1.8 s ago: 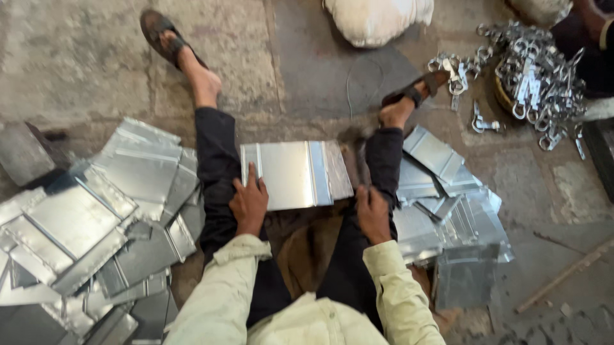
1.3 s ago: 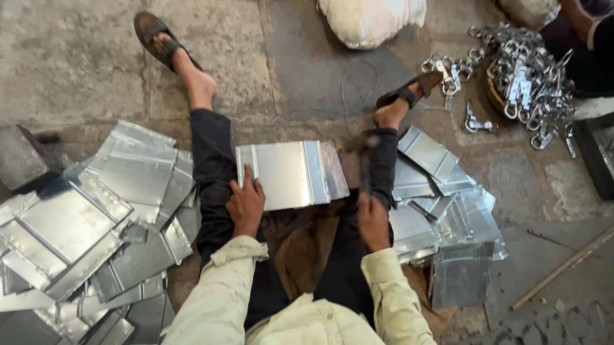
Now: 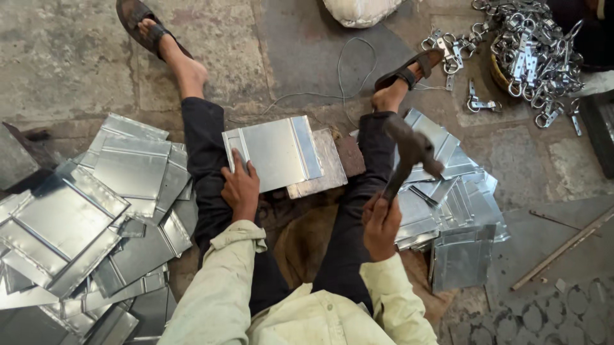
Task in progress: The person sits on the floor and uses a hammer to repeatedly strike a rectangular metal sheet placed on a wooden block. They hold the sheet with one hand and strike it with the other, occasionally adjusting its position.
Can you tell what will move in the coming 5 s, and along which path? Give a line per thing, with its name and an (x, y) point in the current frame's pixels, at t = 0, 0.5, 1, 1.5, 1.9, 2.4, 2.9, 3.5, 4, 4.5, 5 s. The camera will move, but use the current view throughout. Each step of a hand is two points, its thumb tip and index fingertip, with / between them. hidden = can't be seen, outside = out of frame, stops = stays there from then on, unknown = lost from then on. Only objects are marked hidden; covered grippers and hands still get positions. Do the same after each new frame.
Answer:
hammer: (403, 171) (378, 161) (357, 177) (342, 178) (336, 180) (339, 188) (354, 162) (334, 153) (341, 178) (357, 186) (359, 189)
ribbed rectangular metal sheet: (273, 154) (273, 157) (273, 156) (271, 156) (269, 155) (275, 158) (275, 160) (272, 156) (274, 156) (272, 153) (300, 166)
left hand: (250, 164)/(234, 149) (250, 165)/(234, 150) (251, 168)/(235, 154) (250, 168)/(234, 153) (248, 168)/(231, 152) (257, 172)/(241, 155) (253, 173)/(239, 157) (251, 167)/(238, 152) (253, 168)/(239, 153) (244, 158)/(234, 154) (291, 207)/(295, 197)
right hand: (380, 198)/(372, 204) (370, 196)/(361, 205) (352, 200)/(353, 206) (353, 203)/(353, 211) (346, 203)/(346, 211) (343, 211)/(347, 196) (349, 195)/(359, 175) (338, 175)/(341, 157) (347, 205)/(351, 187) (357, 209)/(361, 194) (358, 214)/(363, 198)

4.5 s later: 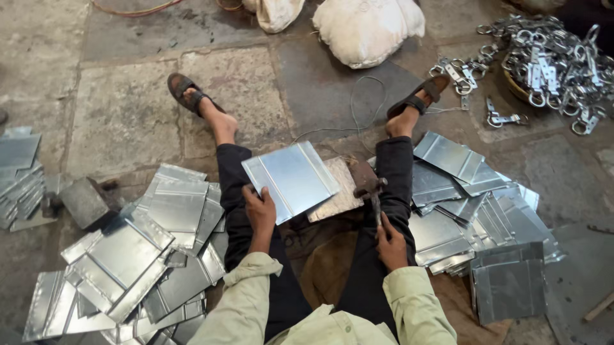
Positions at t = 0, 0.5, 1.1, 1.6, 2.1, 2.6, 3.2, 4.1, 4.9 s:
hammer: (375, 205) (377, 207) (371, 206) (363, 201) (356, 192) (355, 194) (366, 195) (353, 196) (353, 200)
ribbed rectangular metal sheet: (291, 181) (316, 190) (310, 174) (312, 160) (308, 157) (311, 160) (315, 160) (316, 162) (319, 157)
left hand: (266, 187)/(257, 185) (311, 229)/(314, 219) (297, 177)/(277, 179) (311, 170)/(279, 169) (309, 169)/(281, 169) (308, 167)/(278, 167) (314, 168)/(290, 170) (313, 168)/(286, 167) (308, 170)/(290, 170)
right hand: (378, 228)/(381, 212) (378, 232)/(383, 216) (371, 231)/(379, 213) (368, 223)/(369, 216) (360, 210)/(368, 200) (361, 214)/(366, 204) (365, 220)/(370, 210) (360, 217)/(365, 206) (356, 228)/(358, 215)

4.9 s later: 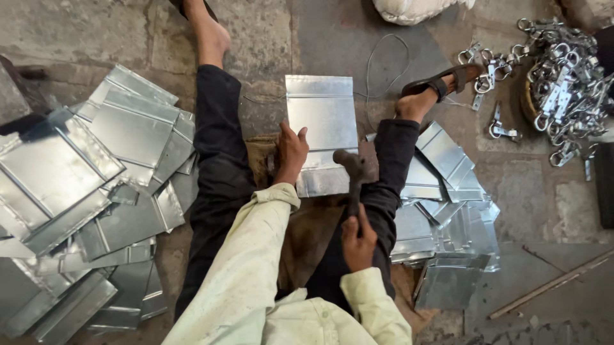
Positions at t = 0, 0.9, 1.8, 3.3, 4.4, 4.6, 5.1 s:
hammer: (354, 190) (345, 179) (358, 192) hidden (373, 206) (373, 209) (384, 198)
ribbed rectangular metal sheet: (321, 122) (321, 125) (315, 129) (386, 214) (386, 214) (386, 214) (358, 141)
left hand: (305, 132)/(283, 125) (302, 131)/(280, 122) (297, 137)/(286, 133) (512, 307)/(564, 259) (279, 182)/(272, 184) (281, 153)/(264, 149) (313, 134)/(284, 121)
right hand: (350, 220)/(354, 205) (348, 209)/(353, 199) (359, 217)/(364, 207) (383, 247)/(383, 240) (366, 218)/(364, 212) (366, 218)/(364, 213) (364, 224)/(379, 212)

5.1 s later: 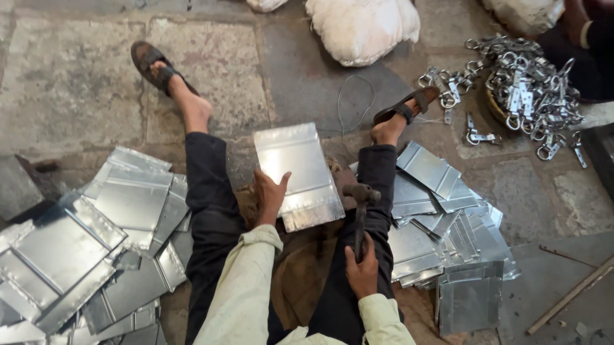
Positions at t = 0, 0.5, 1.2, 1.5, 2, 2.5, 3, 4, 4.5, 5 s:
hammer: (361, 218) (358, 208) (335, 205) (327, 206) (335, 203) (335, 211) (330, 206) (311, 217) (321, 214) (307, 216)
ribbed rectangular metal sheet: (294, 168) (281, 156) (277, 157) (277, 155) (277, 156) (278, 160) (281, 160) (284, 161) (289, 161) (289, 162)
left hand: (290, 175)/(261, 169) (287, 172)/(253, 167) (286, 170)/(252, 165) (287, 168)/(256, 164) (288, 169)/(256, 165) (289, 168)/(259, 164) (292, 170)/(264, 167) (292, 170)/(264, 166) (279, 172)/(267, 169) (274, 170)/(265, 165)
right hand: (347, 248)/(359, 234) (359, 238)/(348, 245) (346, 233)/(343, 245) (340, 232)/(339, 241) (340, 235)/(337, 249) (345, 230)/(345, 240) (341, 234)/(340, 248) (328, 239)/(330, 250) (327, 246)/(327, 248) (319, 241)/(323, 251)

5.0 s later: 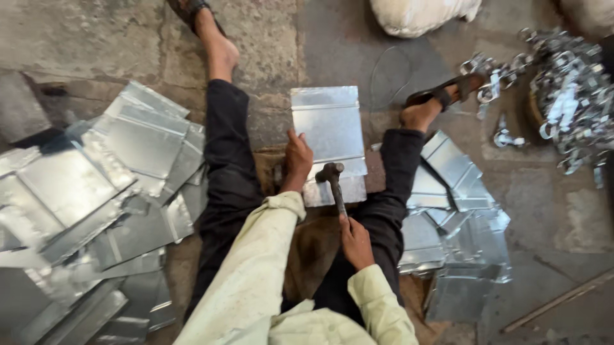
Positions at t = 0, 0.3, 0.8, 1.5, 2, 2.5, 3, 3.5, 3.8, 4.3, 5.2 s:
hammer: (337, 193) (344, 196) (352, 195) (368, 202) (368, 202) (368, 202) (368, 202) (357, 192) (353, 199) (344, 189) (358, 189)
ribbed rectangular metal sheet: (328, 132) (323, 132) (195, 130) hidden hidden hidden (94, 196) stops
ribbed rectangular metal sheet: (421, 242) (421, 242) (421, 242) (421, 242) (413, 232) (409, 293) (453, 227) (301, 174) (307, 172) (311, 166) (308, 151)
left hand: (303, 133)/(294, 127) (303, 132)/(287, 127) (221, 60)/(202, 49) (256, 39)/(243, 23) (296, 264)/(295, 251) (305, 263)/(305, 249) (284, 216)/(290, 216) (277, 193)/(268, 187) (287, 203)/(284, 199) (276, 140)/(254, 117) (261, 127)/(256, 119)
right hand: (342, 219)/(341, 228) (349, 218)/(341, 228) (328, 216)/(348, 202) (400, 235)/(419, 234) (399, 239)/(409, 244) (403, 309)/(403, 318) (417, 251)/(421, 245) (352, 216)/(357, 207) (355, 209)/(379, 194) (338, 203)/(343, 199) (353, 216)/(354, 218)

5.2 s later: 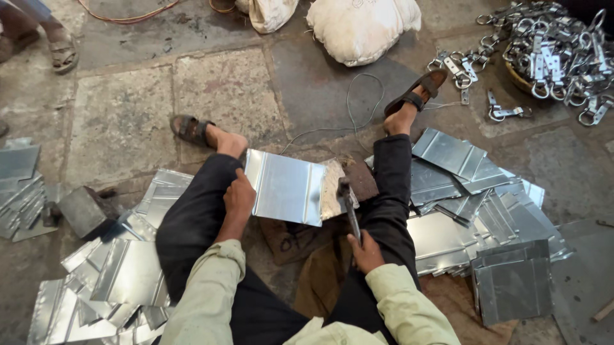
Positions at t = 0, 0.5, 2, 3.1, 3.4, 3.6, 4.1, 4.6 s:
hammer: (349, 209) (343, 215) (360, 203) (487, 219) (351, 196) (422, 152) (358, 189) (362, 197)
ribbed rectangular metal sheet: (284, 187) (284, 184) (288, 186) (289, 193) (288, 192) (291, 196) stops
left hand: (245, 181)/(241, 176) (244, 182)/(240, 178) (249, 187)/(243, 178) (252, 190)/(247, 182) (251, 190)/(245, 179) (253, 195)/(248, 184) (254, 194)/(249, 184) (255, 198)/(251, 191)
right hand: (349, 235)/(354, 238) (348, 240)/(349, 255) (348, 238)/(349, 239) (437, 232)/(409, 215) (359, 226)/(359, 236) (401, 211)/(401, 206) (363, 213)/(359, 228) (362, 216)/(360, 222)

